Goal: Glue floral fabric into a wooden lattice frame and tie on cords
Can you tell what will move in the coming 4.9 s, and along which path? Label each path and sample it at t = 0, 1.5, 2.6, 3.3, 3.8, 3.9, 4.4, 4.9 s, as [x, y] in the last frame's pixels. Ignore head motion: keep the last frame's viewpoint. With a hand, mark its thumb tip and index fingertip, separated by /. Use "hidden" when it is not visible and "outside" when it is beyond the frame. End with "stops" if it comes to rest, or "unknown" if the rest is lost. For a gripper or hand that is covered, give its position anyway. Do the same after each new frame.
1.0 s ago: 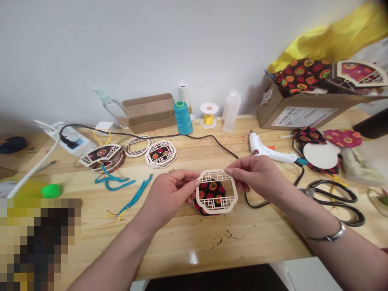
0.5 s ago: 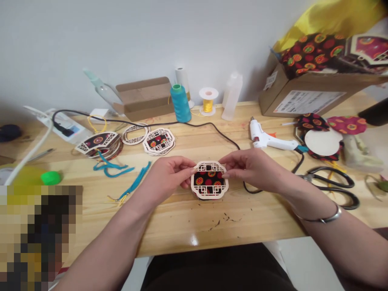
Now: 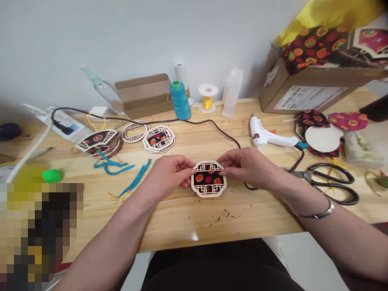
left hand: [198, 171]/[197, 170] [195, 167]/[194, 172] [188, 162]/[188, 161] [195, 169]/[191, 164] [201, 169]/[196, 172] [202, 168]/[196, 172] [202, 165]/[200, 168] [203, 168]/[203, 167]
right hand: [222, 171]/[216, 166] [216, 185]/[207, 152] [213, 193]/[198, 163] [214, 192]/[198, 160] [211, 193]/[197, 158] [211, 193]/[197, 158] [212, 199]/[203, 147] [215, 164]/[218, 170]

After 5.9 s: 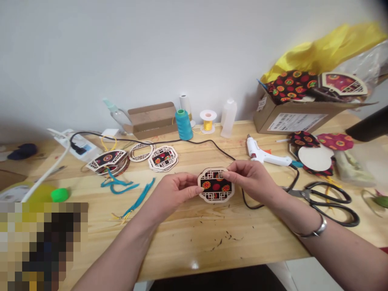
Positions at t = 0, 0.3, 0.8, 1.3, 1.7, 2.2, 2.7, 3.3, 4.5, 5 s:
left hand: [205, 188]/[207, 181] [204, 188]/[201, 191] [200, 183]/[198, 186] [199, 186]/[199, 189] [199, 186]/[197, 189] [198, 187]/[192, 183] [201, 188]/[201, 176] [202, 190]/[202, 179] [210, 209]/[206, 168] [208, 204]/[204, 168]
right hand: [221, 175]/[225, 179] [220, 173]/[224, 179] [221, 173]/[214, 173] [221, 176]/[213, 176] [221, 176]/[212, 178] [221, 175]/[216, 170] [221, 175]/[213, 174] [221, 176]/[214, 176] [223, 203]/[208, 173] [221, 204]/[208, 172]

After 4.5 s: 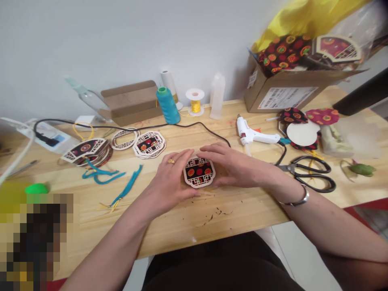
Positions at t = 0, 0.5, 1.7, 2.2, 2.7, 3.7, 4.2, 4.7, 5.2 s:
left hand: [200, 190]/[194, 151] [197, 186]/[192, 152] [197, 186]/[196, 154] [197, 185]/[195, 156] [199, 187]/[196, 156] [194, 180]/[195, 160] stops
right hand: [212, 184]/[196, 156] [209, 185]/[194, 154] [208, 183]/[194, 155] [208, 186]/[195, 153] [208, 178]/[197, 162] stops

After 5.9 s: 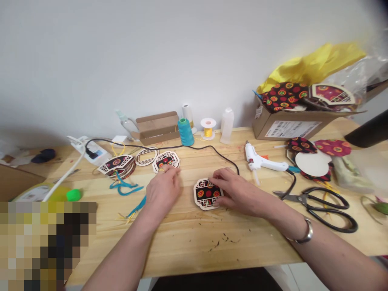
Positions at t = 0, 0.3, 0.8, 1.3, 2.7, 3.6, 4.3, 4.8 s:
left hand: [175, 176]/[181, 173] [171, 177]/[179, 182] [179, 184]/[186, 189] [198, 189]/[202, 177] [212, 210]/[208, 174] [210, 208]/[208, 176] [208, 214]/[208, 175] [207, 207]/[210, 176]
right hand: [216, 201]/[207, 186] [216, 201]/[208, 185] [217, 201]/[207, 185] [218, 200]/[208, 187] [214, 209]/[207, 180] [215, 207]/[208, 180] [218, 212]/[209, 175] [216, 208]/[206, 176]

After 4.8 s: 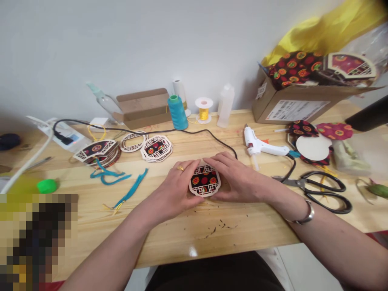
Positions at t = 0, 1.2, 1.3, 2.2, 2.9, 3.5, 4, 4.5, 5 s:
octagonal wooden lattice frame: [204, 180] [215, 187] stops
black floral fabric panel: [204, 180] [216, 185] stops
teal tassel with yellow cord: [131, 191] [131, 191] [131, 191] [139, 180] [205, 151] [212, 168] [221, 162] [211, 178] [213, 178]
left hand: [202, 195]/[205, 162] [187, 166]/[190, 157] [181, 161]/[184, 157] [143, 181]/[143, 185] [203, 153]/[207, 154] [198, 152]/[202, 140] [219, 165]/[222, 171] stops
right hand: [212, 195]/[201, 162] [215, 169]/[215, 172] [216, 168]/[219, 173] [216, 170]/[221, 176] [217, 182]/[208, 149] [225, 166]/[221, 170] [230, 157]/[222, 154] [227, 162]/[221, 161] [226, 158]/[224, 163]

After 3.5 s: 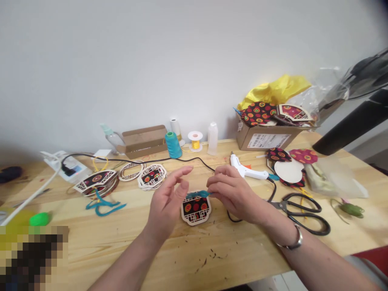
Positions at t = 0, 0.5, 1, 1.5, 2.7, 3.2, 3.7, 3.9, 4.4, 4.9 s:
teal tassel with yellow cord: [199, 195] [206, 189] [197, 204] [199, 204] [202, 192] [201, 190] [204, 191] [182, 182] [181, 193] [178, 196]
left hand: [189, 181]/[192, 171] [207, 192]/[210, 197] [205, 190]/[211, 193] [205, 191]/[211, 196] [206, 193]/[212, 195] [205, 192]/[211, 196] [206, 195]/[211, 192] [190, 179]/[194, 177] [189, 178]/[189, 180] [185, 175]/[184, 176]
right hand: [211, 192]/[208, 196] [215, 184]/[209, 182] [211, 189]/[208, 188] [211, 185]/[212, 189] [212, 191]/[211, 201] [212, 189]/[212, 200] [214, 192]/[214, 201] [217, 187]/[219, 198] [219, 278]/outside [196, 202]/[196, 199]

